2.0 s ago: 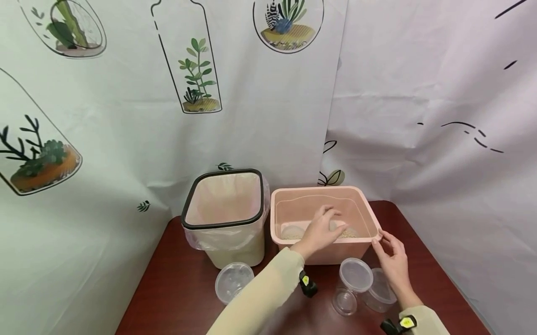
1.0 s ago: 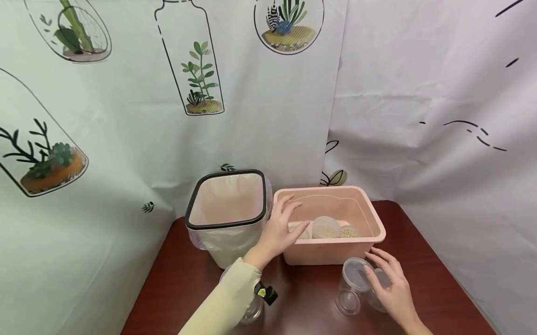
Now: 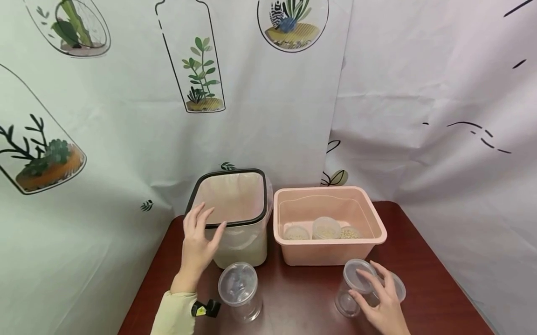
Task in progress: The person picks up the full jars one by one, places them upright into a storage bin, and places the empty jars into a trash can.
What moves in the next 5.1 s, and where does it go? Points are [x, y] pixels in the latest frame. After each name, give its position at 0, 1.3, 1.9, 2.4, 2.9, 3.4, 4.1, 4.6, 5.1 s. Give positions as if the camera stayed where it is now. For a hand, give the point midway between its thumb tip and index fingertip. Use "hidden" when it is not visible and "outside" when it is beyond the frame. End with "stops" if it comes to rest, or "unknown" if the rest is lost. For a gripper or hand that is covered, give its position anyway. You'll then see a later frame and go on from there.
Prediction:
tall narrow empty clear jar: [353, 286] [352, 261] [339, 224] [317, 204] [289, 188] [262, 187] [250, 200] [248, 211] [248, 211]
right hand: [352, 287] [362, 263] [351, 227] [328, 206] [298, 188] [264, 191] [241, 206] [251, 211] [278, 221]

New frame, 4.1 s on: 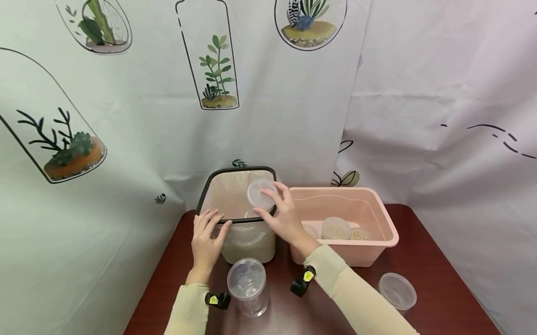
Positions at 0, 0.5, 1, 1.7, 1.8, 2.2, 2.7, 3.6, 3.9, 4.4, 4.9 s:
tall narrow empty clear jar: [261, 197] [259, 209] stops
right hand: [254, 203] [263, 208] [289, 219] [318, 234] [323, 239] [350, 254] [373, 267] [396, 292] [394, 295] stops

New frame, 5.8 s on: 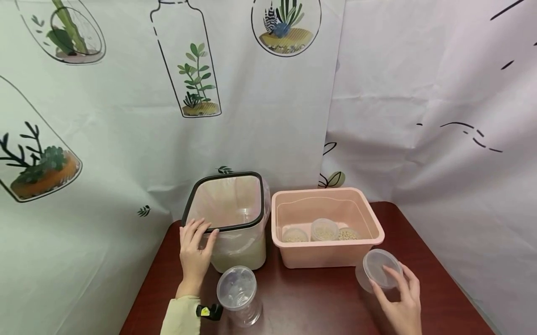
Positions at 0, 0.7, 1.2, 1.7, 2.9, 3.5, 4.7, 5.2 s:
short empty clear jar: [378, 272] [362, 247] [343, 230] [319, 218] [262, 200] [244, 201] [239, 222] [239, 222]
right hand: [376, 279] [363, 257] [343, 241] [317, 227] [256, 210] [238, 210] [244, 228] [248, 237]

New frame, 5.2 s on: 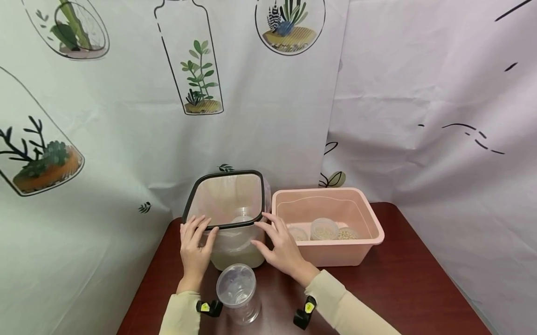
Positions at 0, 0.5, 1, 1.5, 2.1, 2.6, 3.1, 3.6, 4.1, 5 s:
large wide empty clear jar: [239, 293] [239, 293] [239, 293] [239, 293] [238, 290] [239, 289] [243, 287] [247, 277] [249, 262] [246, 227]
right hand: [249, 235] [250, 250] [249, 264] [241, 281] [235, 297] [236, 296] [242, 292] [247, 283] [252, 267] [259, 225]

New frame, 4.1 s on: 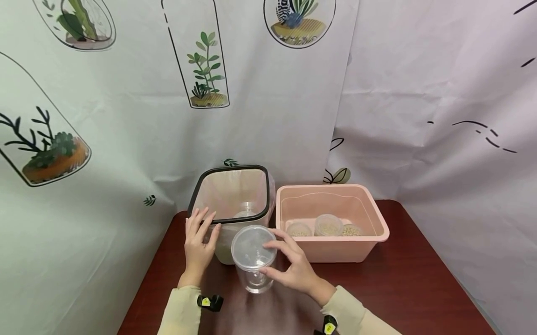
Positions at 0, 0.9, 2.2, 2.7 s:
large wide empty clear jar: [255, 258] [254, 223] [245, 189] [240, 191]
right hand: [258, 262] [266, 221] [247, 193] [241, 192]

